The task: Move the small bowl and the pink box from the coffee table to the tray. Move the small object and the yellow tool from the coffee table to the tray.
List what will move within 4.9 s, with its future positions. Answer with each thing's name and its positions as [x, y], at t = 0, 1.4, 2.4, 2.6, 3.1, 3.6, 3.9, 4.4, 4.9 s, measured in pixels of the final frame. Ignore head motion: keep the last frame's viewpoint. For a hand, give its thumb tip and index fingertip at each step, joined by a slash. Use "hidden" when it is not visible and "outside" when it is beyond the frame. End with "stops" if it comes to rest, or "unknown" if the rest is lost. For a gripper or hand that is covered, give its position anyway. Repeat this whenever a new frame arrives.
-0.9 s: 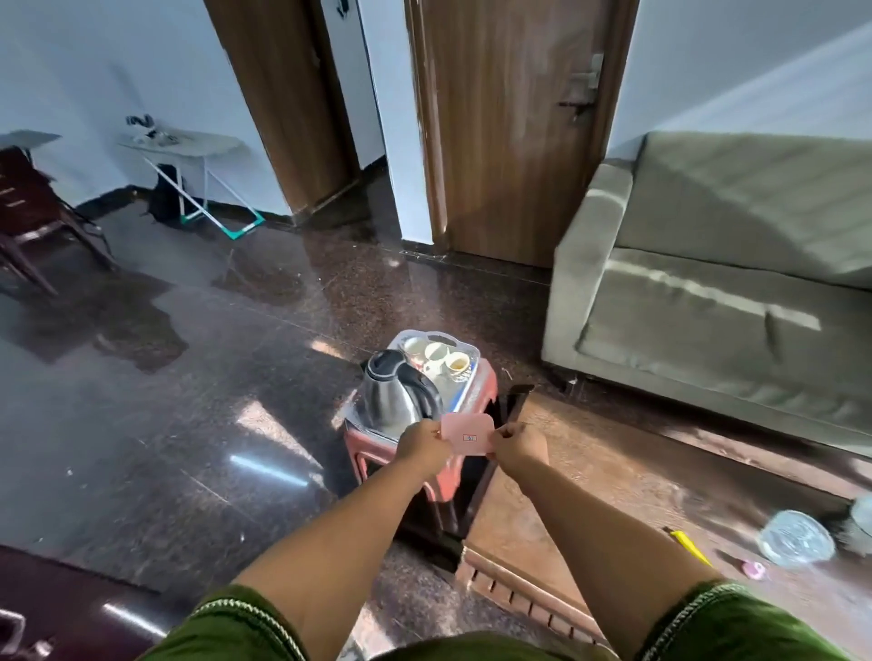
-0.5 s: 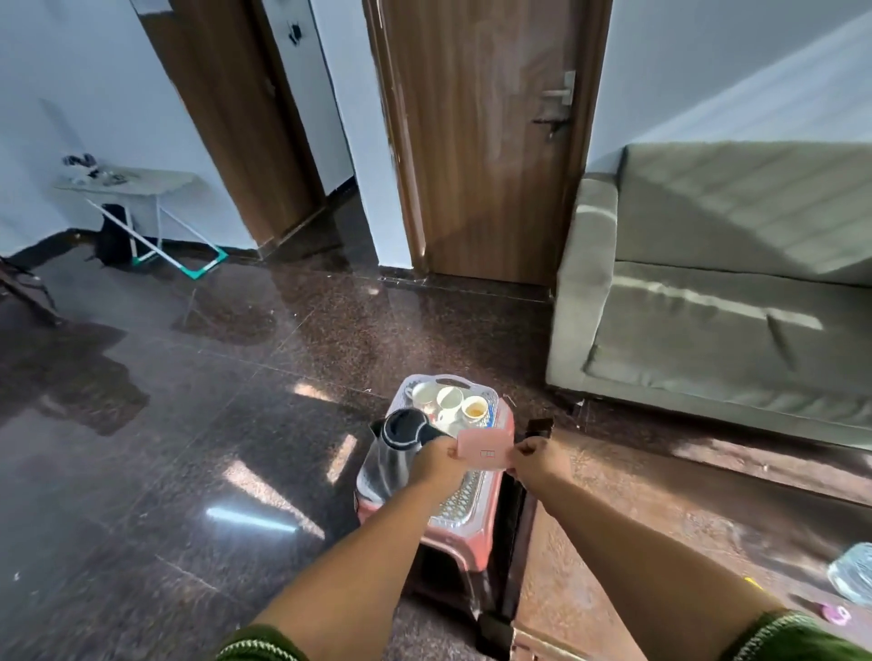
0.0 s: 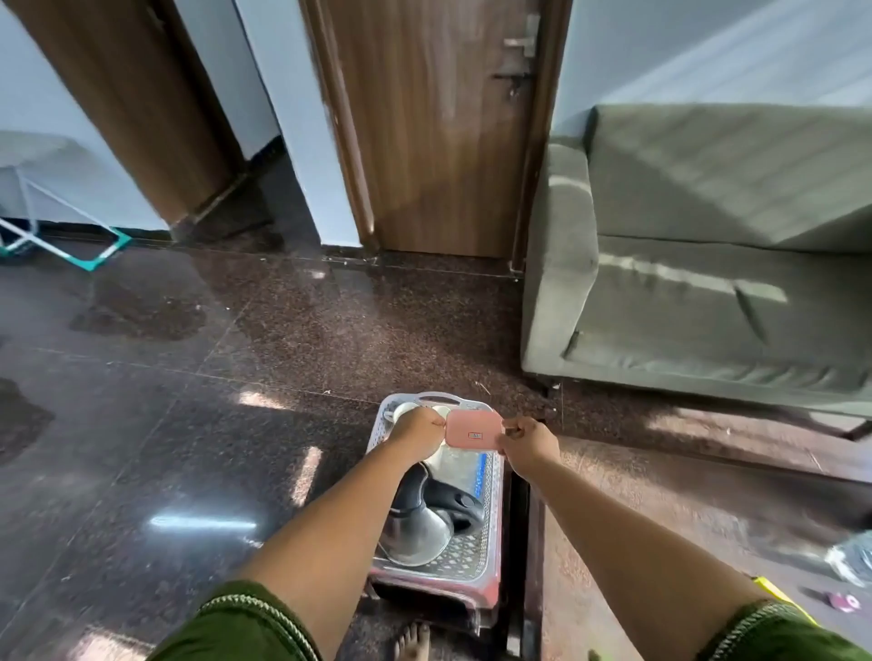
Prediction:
pink box: [473, 429] [458, 462] stops
small pink bottle: [845, 601] [845, 601] [845, 601] [845, 601] [845, 601] [838, 607] [827, 578] [680, 500] [469, 439]
left hand: [435, 433]/[446, 443] [449, 450]/[442, 463] [672, 488]/[658, 470] [765, 547]/[737, 527] [798, 599]/[771, 574] [761, 587]/[743, 565] [748, 564]/[726, 541] [609, 496]/[588, 480] [440, 437]/[437, 423]
right hand: [499, 438]/[498, 428] [481, 468]/[474, 467] [778, 575]/[762, 556] outside/[866, 627] outside [853, 614]/[837, 608] [825, 570]/[819, 578] [670, 499]/[682, 506] [468, 440]/[467, 442]

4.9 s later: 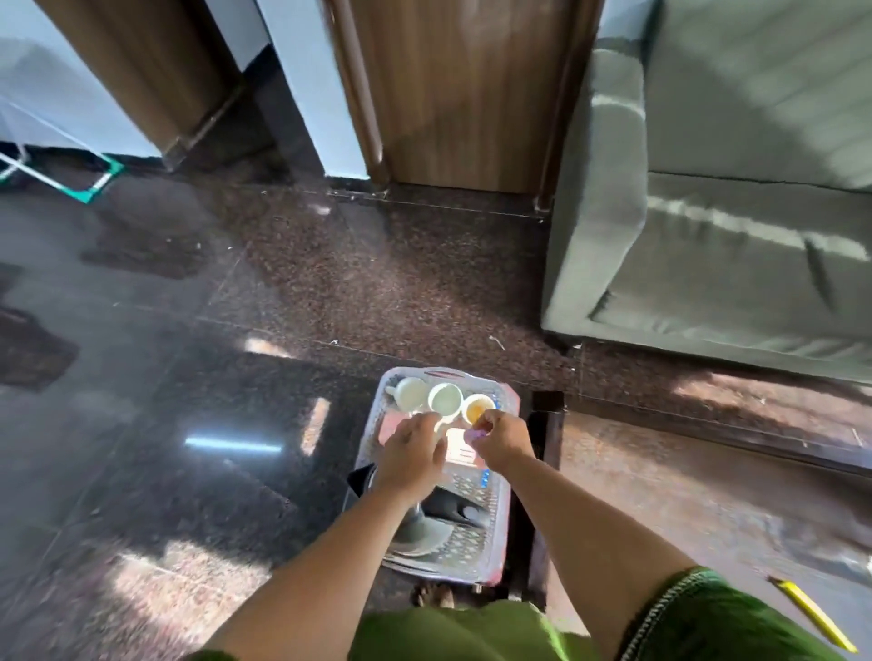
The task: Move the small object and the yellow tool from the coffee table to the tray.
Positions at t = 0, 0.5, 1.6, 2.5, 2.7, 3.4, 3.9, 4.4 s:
small pink bottle: [476, 433] [426, 435] [434, 444] stops
yellow utility knife: [815, 613] [815, 613] [815, 613] [799, 607] [771, 582] [525, 514] [489, 505] [478, 461]
left hand: [442, 437]/[439, 418] [385, 416]/[382, 406] [553, 436]/[551, 433] [774, 588]/[782, 588] [748, 567]/[754, 565] [508, 539]/[512, 541] [470, 559]/[473, 550] [474, 549]/[475, 543]
right hand: [475, 436]/[474, 436] [431, 439]/[430, 435] [612, 471]/[617, 466] [834, 643]/[821, 624] [810, 616]/[799, 603] [531, 491]/[532, 481] [494, 471]/[489, 467] [498, 455]/[497, 452]

